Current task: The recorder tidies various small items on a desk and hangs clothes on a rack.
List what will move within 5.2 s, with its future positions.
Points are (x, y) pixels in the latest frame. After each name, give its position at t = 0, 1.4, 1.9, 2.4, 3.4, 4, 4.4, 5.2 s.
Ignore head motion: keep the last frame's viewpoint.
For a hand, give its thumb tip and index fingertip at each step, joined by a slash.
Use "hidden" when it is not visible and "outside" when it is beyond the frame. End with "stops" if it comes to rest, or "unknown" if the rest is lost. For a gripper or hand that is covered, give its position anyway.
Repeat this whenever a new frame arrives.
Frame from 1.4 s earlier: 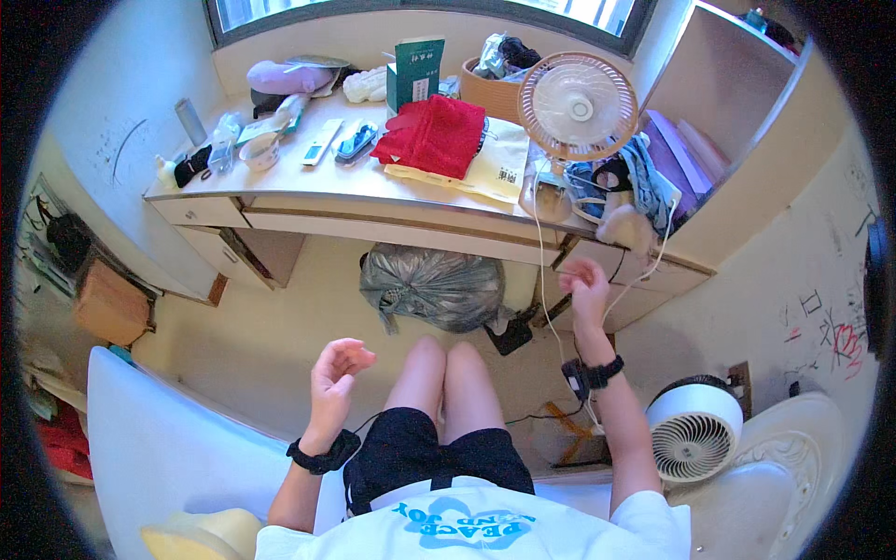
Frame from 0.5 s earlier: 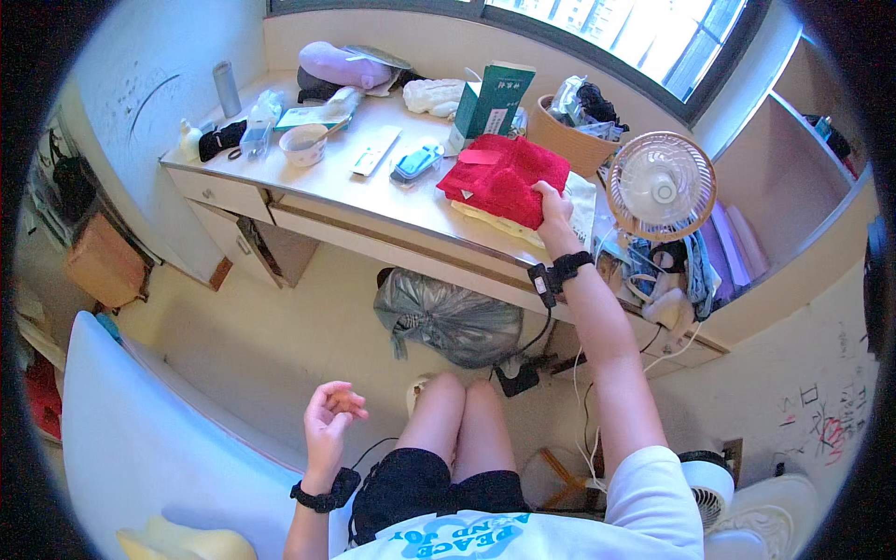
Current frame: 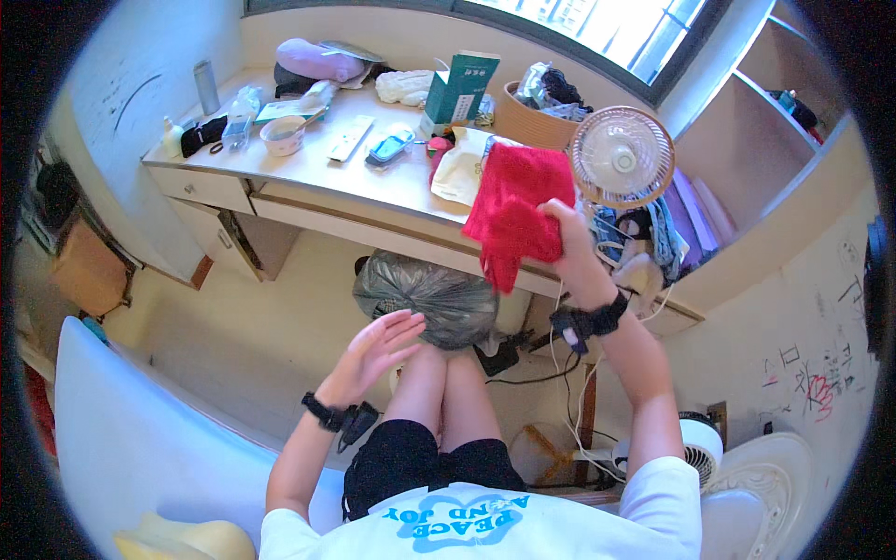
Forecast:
folded red towel: (521, 207) (336, 359) (320, 370) (320, 362) (325, 392) (336, 415) (346, 413) (334, 421)
pale yellow printed pouch: (472, 168) (504, 175) (502, 146) (516, 137) (439, 242) (417, 394) (418, 395) (404, 392)
left hand: (378, 319)/(411, 308) (321, 352)/(329, 341) (304, 366)/(313, 354) (312, 357)/(317, 342) (300, 390)/(310, 365) (315, 386)/(357, 367) (321, 390)/(352, 377) (311, 411)/(329, 392)
right hand: (540, 202)/(535, 198) (514, 212)/(511, 198) (546, 148)/(546, 146) (556, 118)/(562, 123) (500, 179)/(510, 180) (433, 342)/(442, 343) (434, 347)/(439, 353) (522, 188)/(523, 188)

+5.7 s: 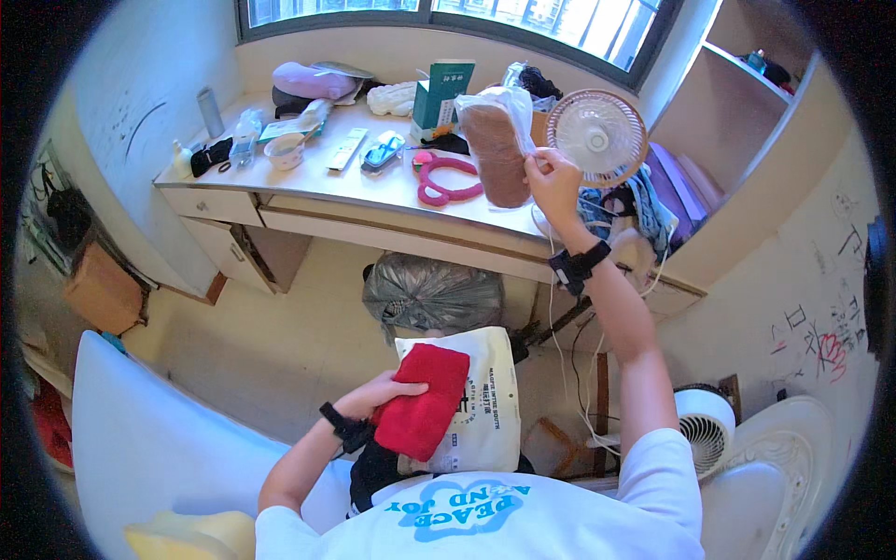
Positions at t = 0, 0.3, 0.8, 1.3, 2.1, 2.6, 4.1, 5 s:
folded red towel: (421, 400) (430, 416) (445, 447) (458, 458) stops
pale yellow printed pouch: (466, 400) (468, 420) (474, 429) (488, 442) stops
pair of fuzzy brown insoles: (497, 151) (508, 213) (545, 279) (517, 327) (500, 342) (476, 381) (491, 381) (497, 392)
clear plastic sleeve: (500, 144) (516, 207) (551, 280) (516, 334) (497, 350) (475, 389) (490, 388) (495, 396)
left hand: (426, 384)/(432, 379) (434, 405)/(432, 389) (447, 425)/(448, 394) (465, 408)/(468, 395) (436, 387)/(434, 397) (454, 386)/(454, 396) (480, 405)/(477, 415) (479, 424)/(478, 422)
right hand: (530, 155)/(532, 153) (544, 212)/(544, 221) (582, 275)/(576, 283) (559, 320)/(555, 323) (531, 344)/(531, 346) (507, 377)/(513, 377) (493, 410)/(494, 411) (496, 420)/(499, 420)

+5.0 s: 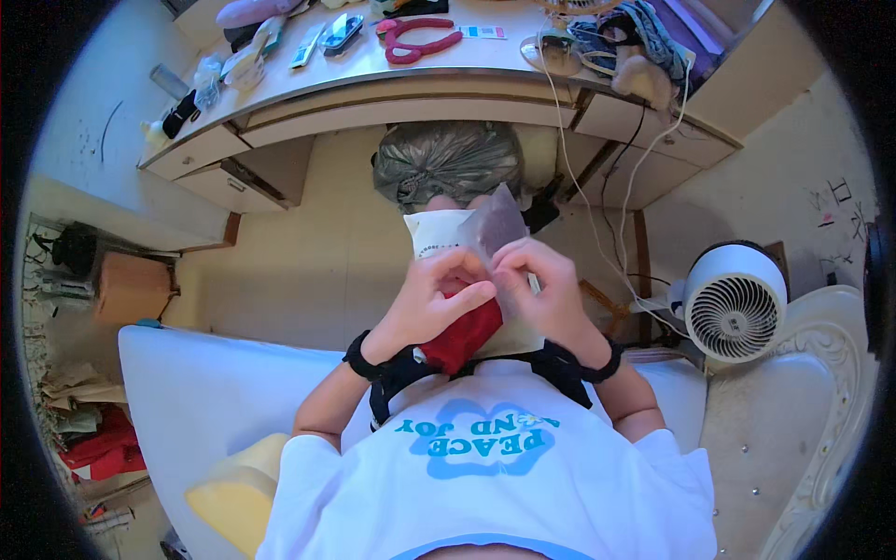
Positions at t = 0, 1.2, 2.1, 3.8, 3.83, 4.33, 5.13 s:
pair of fuzzy brown insoles: (498, 235) (469, 206) (372, 219) (383, 221) (383, 220) (375, 213) (384, 236)
clear plastic sleeve: (497, 241) (460, 209) (373, 214) (381, 218) (380, 217) (375, 215) (381, 235)
left hand: (482, 277)/(483, 277) (374, 302)/(373, 313) (323, 256)/(319, 242) (389, 254)/(380, 242) (388, 254)/(379, 242) (384, 245)/(374, 246) (368, 249)/(358, 250)
right hand: (500, 270)/(505, 270) (565, 141)/(559, 143) (411, 211)/(414, 212) (396, 240)/(404, 242) (396, 240)/(404, 241) (394, 234)/(399, 237) (387, 261)/(394, 263)

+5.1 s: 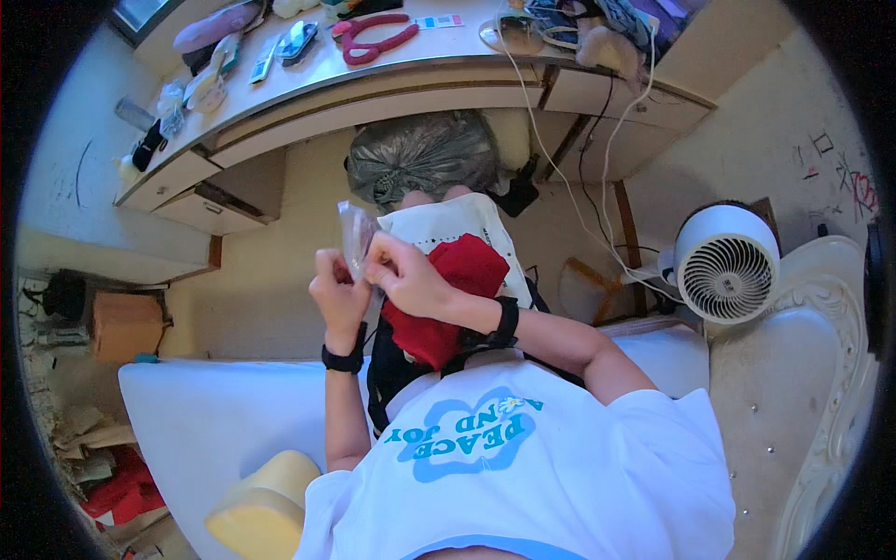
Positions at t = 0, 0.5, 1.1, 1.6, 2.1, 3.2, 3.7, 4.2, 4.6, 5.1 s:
pair of fuzzy brown insoles: (360, 241) (349, 250) (341, 251) (354, 255) (322, 270) (334, 249) (359, 270) (369, 282) (374, 287) (373, 280)
clear plastic sleeve: (357, 241) (346, 251) (339, 252) (351, 257) (320, 272) (333, 248) (359, 270) (365, 278) (368, 292) (370, 279)
left hand: (346, 256)/(337, 259) (352, 283)/(341, 270) (358, 274)/(350, 278) (356, 272)/(345, 286) (334, 289)/(325, 290) (346, 268)/(330, 250) (332, 277)/(339, 252) (340, 269)/(342, 248) (357, 278)/(363, 275) (378, 247)/(381, 238)
right hand: (367, 267)/(373, 267) (359, 272)/(367, 273) (356, 267)/(363, 269) (360, 274)/(367, 275) (350, 299)/(359, 280) (357, 268)/(363, 259) (381, 274)/(383, 262) (384, 260)/(370, 255) (395, 240)/(394, 223) (400, 269)/(392, 255)

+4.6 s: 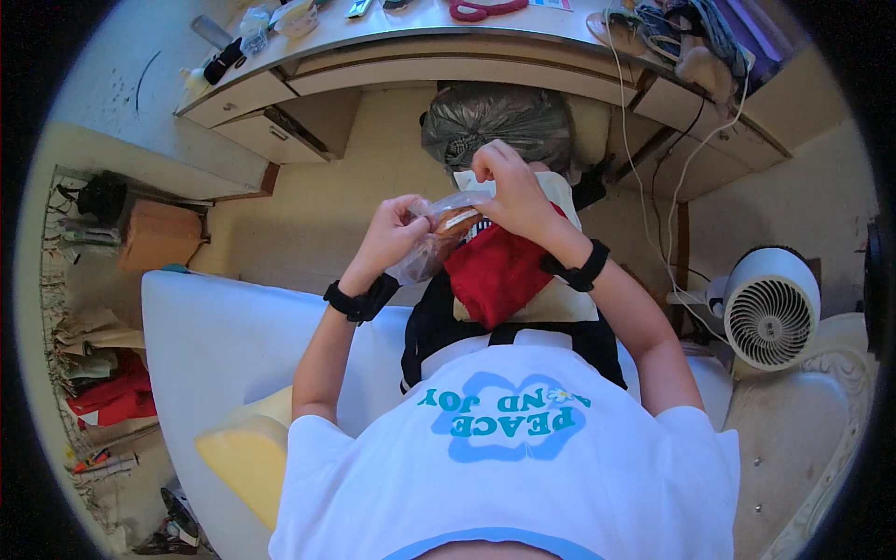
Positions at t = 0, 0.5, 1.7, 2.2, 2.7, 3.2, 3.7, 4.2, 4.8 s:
pair of fuzzy brown insoles: (442, 234) (444, 226) (461, 183) (436, 183) (484, 185) (497, 195) (513, 208) (617, 201) (622, 175)
clear plastic sleeve: (435, 237) (441, 224) (461, 182) (430, 177) (415, 164) (416, 168) (422, 173) (353, 187) (403, 234)
left hand: (427, 221)/(434, 220) (456, 195)/(461, 187) (362, 186)/(357, 184) (337, 138)/(358, 136) (306, 136)/(321, 145) (315, 143)/(327, 150) (329, 149)/(333, 151) (284, 178)/(286, 180) (382, 180)/(391, 172)
right hand: (476, 192)/(480, 174) (476, 221)/(471, 205) (521, 165)/(523, 170) (505, 209)/(509, 204) (543, 197)/(529, 195) (559, 200)/(545, 197) (573, 222)/(556, 217) (662, 232)/(647, 222) (643, 249)/(644, 231)

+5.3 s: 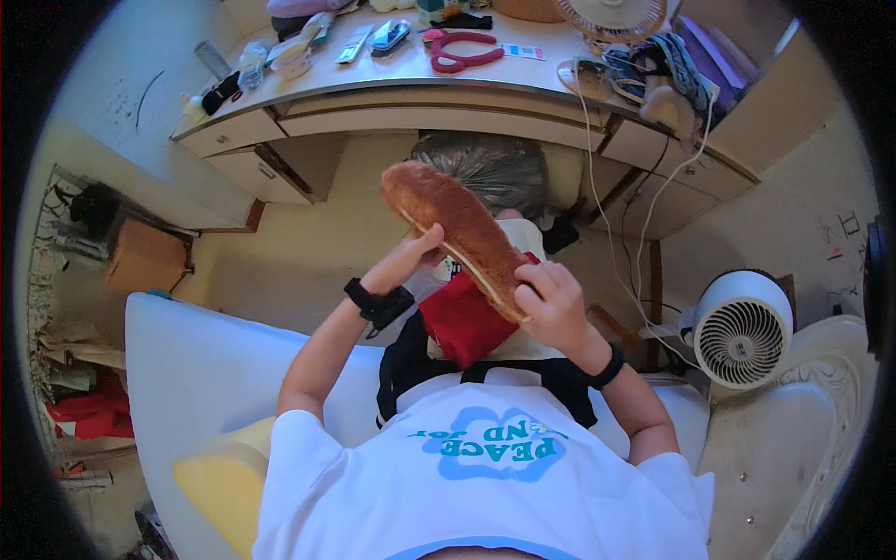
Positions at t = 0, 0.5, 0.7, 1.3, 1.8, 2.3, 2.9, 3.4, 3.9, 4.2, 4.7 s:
folded red towel: (473, 314) (473, 314) (473, 314) (473, 314) (473, 314) (473, 314) (505, 307) (437, 269) (469, 279) (476, 327) (455, 211)
pale yellow printed pouch: (497, 290) (497, 290) (497, 290) (497, 290) (497, 290) (497, 290) (493, 287) (496, 298) (518, 302) (515, 308) (515, 271)
pair of fuzzy brown insoles: (459, 238) (444, 248) (461, 261) (452, 253) (480, 292) (483, 293) (474, 298) (383, 270) (425, 276) (466, 290) (478, 266)
clear plastic sleeve: hidden hidden hidden hidden (391, 304) hidden hidden hidden hidden (378, 322) hidden
left hand: (443, 227)/(457, 225) (438, 232)/(446, 215) (457, 246)/(458, 223) (460, 263)/(462, 243) (483, 291)/(478, 283) (490, 297)/(475, 263) (477, 310)/(487, 291) (378, 273)/(400, 271) (436, 289)/(436, 255) (475, 316)/(459, 258) (490, 275)/(477, 228)
right hand: (517, 297)/(525, 289) (490, 285)/(493, 263) (479, 297)/(470, 278) (469, 291)/(464, 269) (547, 288)/(536, 284) (549, 292)/(547, 287) (532, 290)/(530, 294) (519, 303)/(516, 290) (525, 289)/(505, 280) (504, 306)/(494, 287) (495, 261)/(496, 247)

